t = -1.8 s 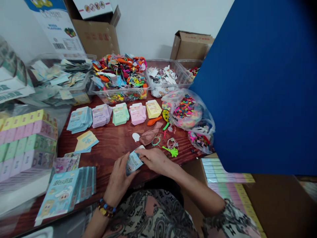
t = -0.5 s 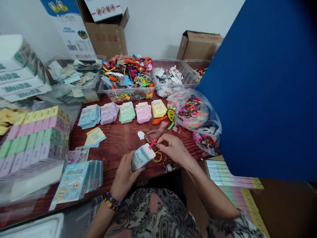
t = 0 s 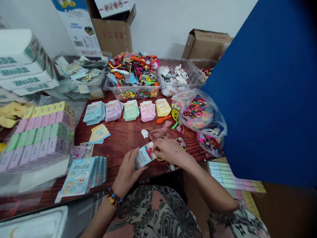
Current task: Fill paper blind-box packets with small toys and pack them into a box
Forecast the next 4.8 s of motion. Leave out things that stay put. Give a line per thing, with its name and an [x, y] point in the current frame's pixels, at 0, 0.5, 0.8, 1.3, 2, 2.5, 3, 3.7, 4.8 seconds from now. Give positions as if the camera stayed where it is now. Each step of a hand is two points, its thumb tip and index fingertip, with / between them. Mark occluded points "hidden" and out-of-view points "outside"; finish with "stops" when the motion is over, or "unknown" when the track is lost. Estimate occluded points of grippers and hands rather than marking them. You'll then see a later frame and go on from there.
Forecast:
light blue blind-box packet: [144, 156] [144, 158] [145, 154] [150, 155] [149, 155] [155, 146] [146, 144] [145, 154] [145, 165]
small yellow toy: hidden hidden hidden hidden hidden [168, 133] [148, 140] hidden hidden
left hand: [145, 165]/[141, 148] [146, 166]/[142, 148] [148, 162]/[143, 146] [148, 162]/[145, 146] [147, 162]/[144, 147] [154, 155]/[150, 140] [149, 153]/[141, 138] [140, 154]/[139, 142] [142, 162]/[137, 153]
right hand: [156, 151]/[154, 152] [151, 150]/[149, 153] [154, 150]/[148, 152] [188, 112]/[189, 114] [192, 108]/[193, 112] [169, 126]/[168, 129] [157, 139]/[154, 138] [151, 150]/[145, 141] [148, 149]/[145, 151]

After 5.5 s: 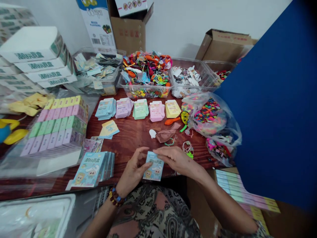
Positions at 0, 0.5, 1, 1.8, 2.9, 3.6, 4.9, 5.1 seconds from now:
light blue blind-box packet: [154, 167] [155, 168] [152, 173] [89, 173] [138, 162] [139, 155] [54, 173] [54, 173]
row of five light blue packets: [94, 169] [94, 169] [94, 169] [94, 169] [123, 165] [123, 161] [37, 181] [40, 180]
left hand: [152, 162]/[149, 150] [154, 162]/[154, 154] [148, 167]/[146, 157] [78, 183]/[87, 175] [109, 170]/[114, 163] [104, 173]/[106, 165] [25, 188]/[12, 184] [24, 183]/[13, 179]
right hand: [158, 157]/[150, 153] [160, 158]/[155, 156] [158, 186]/[150, 162] [96, 186]/[91, 164] [140, 162]/[135, 157] [141, 167]/[138, 149] [77, 176]/[55, 168] [74, 177]/[52, 167]

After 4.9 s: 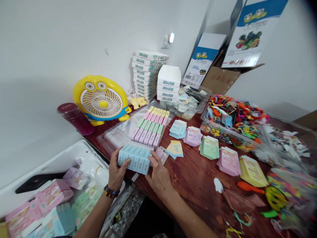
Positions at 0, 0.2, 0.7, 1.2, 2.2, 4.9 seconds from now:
light blue blind-box packet: [146, 161] [146, 161] [150, 154] [149, 152] [151, 151] outside
row of five light blue packets: [132, 157] [133, 157] [138, 150] [138, 148] [138, 148] outside
display box of pastel packets: [151, 127] [151, 127] [151, 127] [151, 127] [150, 131] [215, 211]
left hand: [129, 158]/[123, 149] [130, 155]/[125, 146] [137, 146]/[132, 142] [138, 142]/[133, 136] [139, 128]/[136, 121] unknown
right hand: [150, 172]/[148, 157] [147, 172]/[144, 154] [145, 163]/[148, 145] [141, 160]/[148, 140] [158, 135]/[165, 124] [229, 187]/[222, 169]

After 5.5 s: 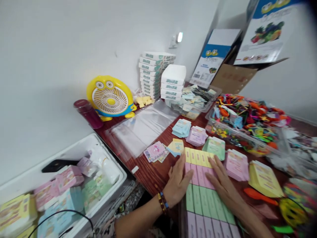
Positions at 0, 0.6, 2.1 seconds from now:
left hand: [187, 170]/[183, 154] [132, 140]/[131, 142] [133, 136]/[131, 136]
right hand: [208, 173]/[208, 158] [177, 156]/[172, 149] [155, 141]/[153, 138]

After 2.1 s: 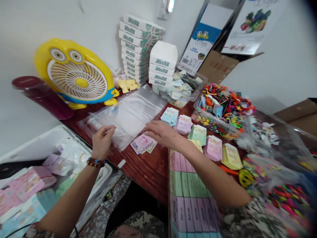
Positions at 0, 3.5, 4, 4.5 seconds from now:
clear plastic bag: [130, 116] [197, 108] [190, 113] [187, 119]
left hand: [115, 128]/[113, 128] [174, 118]/[180, 105] [168, 123]/[174, 112] [166, 129]/[169, 121]
right hand: [143, 133]/[140, 129] [210, 130]/[211, 128] [205, 124]/[201, 125] [196, 136]/[196, 138]

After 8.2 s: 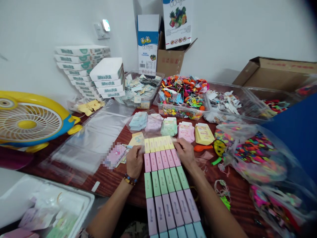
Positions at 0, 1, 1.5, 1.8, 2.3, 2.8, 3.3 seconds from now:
light blue blind-box packet: [199, 231] [198, 229] [199, 233] [200, 235] outside hidden hidden
row of five light blue packets: [173, 234] [172, 231] [172, 233] [172, 237] [146, 231] hidden hidden
display box of pastel packets: [167, 183] [164, 183] [166, 184] [166, 183] [154, 204] outside outside
clear plastic bag: [158, 132] [160, 162] [164, 175] [165, 176] [153, 174] [163, 131] [135, 147]
left hand: [142, 148]/[144, 148] [141, 180]/[147, 175] unknown
right hand: [175, 142]/[172, 144] [184, 179]/[175, 169] [198, 226]/[192, 205] [201, 230]/[191, 209] [206, 189]/[196, 194] unknown

